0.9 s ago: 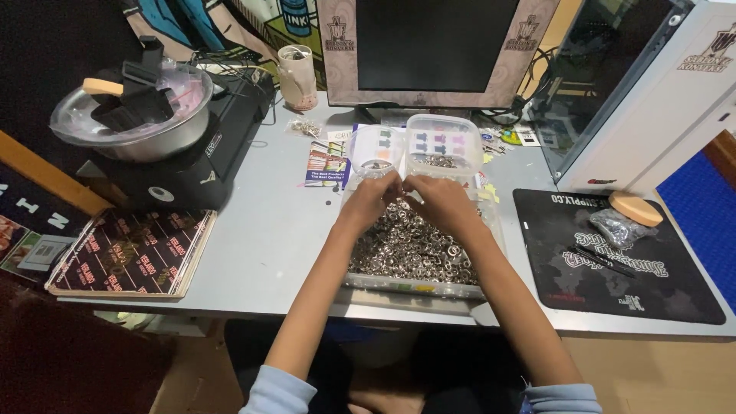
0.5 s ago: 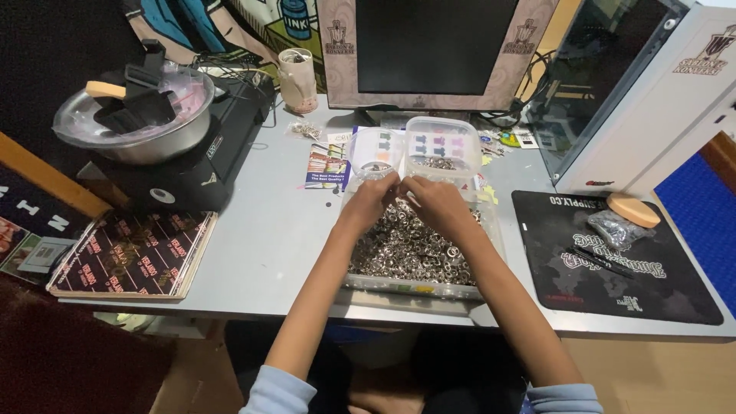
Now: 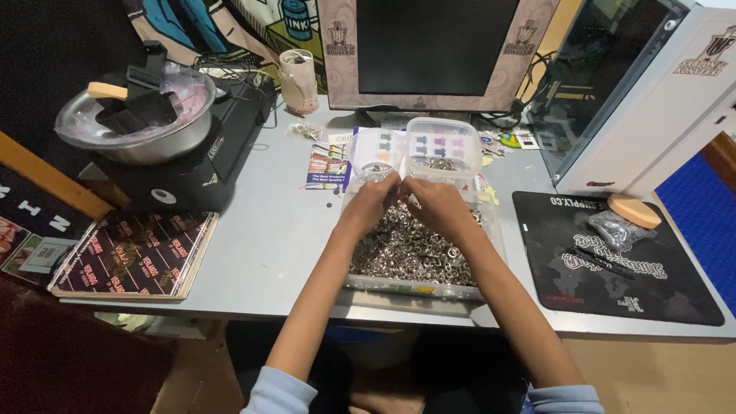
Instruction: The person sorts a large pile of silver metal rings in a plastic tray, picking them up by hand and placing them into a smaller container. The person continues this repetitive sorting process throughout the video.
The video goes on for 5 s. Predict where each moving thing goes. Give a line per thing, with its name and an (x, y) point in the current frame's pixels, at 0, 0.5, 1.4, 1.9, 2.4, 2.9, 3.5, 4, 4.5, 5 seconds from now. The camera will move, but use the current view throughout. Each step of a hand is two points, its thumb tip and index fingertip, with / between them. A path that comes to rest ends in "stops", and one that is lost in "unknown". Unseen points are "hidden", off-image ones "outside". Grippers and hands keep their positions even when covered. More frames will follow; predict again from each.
silver metal ring: (401, 189) (414, 195) (431, 171) hidden hidden hidden hidden hidden hidden hidden
handful of silver metal rings: hidden hidden hidden (409, 244) (412, 252) (416, 217) hidden hidden hidden hidden
silver metal ring: hidden hidden hidden hidden hidden hidden (403, 200) (412, 198) (412, 186) (432, 164)
left hand: (392, 199)/(398, 194) (392, 200)/(397, 195) (394, 216)/(401, 203) (405, 250)/(383, 221) (433, 279)/(393, 247) (413, 228)/(405, 209) (402, 200)/(406, 197) (407, 208)/(412, 196) (409, 203)/(408, 185) (415, 219)/(415, 213)
right hand: (407, 202)/(405, 194) (412, 208)/(415, 205) (428, 189)/(426, 193) (430, 240)/(424, 225) (409, 246)/(414, 241) (415, 214)/(412, 201) (414, 223)/(412, 215) (421, 204)/(417, 201) (422, 195)/(416, 189) (443, 173)/(434, 168)

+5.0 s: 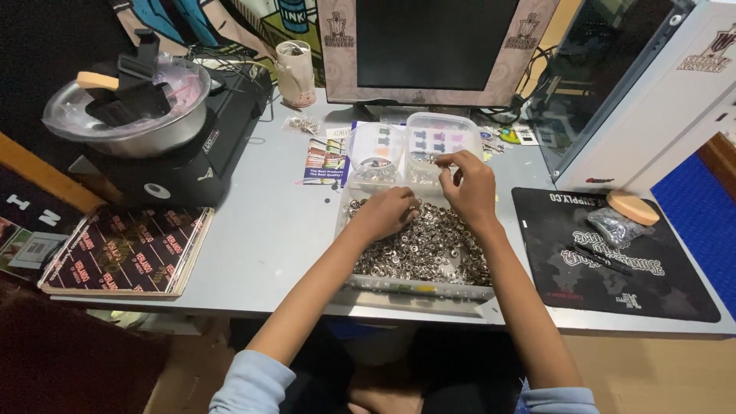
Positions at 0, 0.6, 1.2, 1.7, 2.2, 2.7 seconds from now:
silver metal ring: hidden (418, 205) (416, 208) (418, 190) (420, 174) hidden
left hand: (415, 216)/(415, 209) (414, 219)/(416, 210) (407, 220)/(411, 212) (407, 212)/(406, 206) (400, 212)/(406, 203) (400, 210)/(410, 207)
right hand: (444, 169)/(435, 163) (423, 201)/(423, 200) (418, 215)/(418, 212) (426, 197)/(417, 189) (430, 183)/(419, 178) (431, 179)/(432, 151)

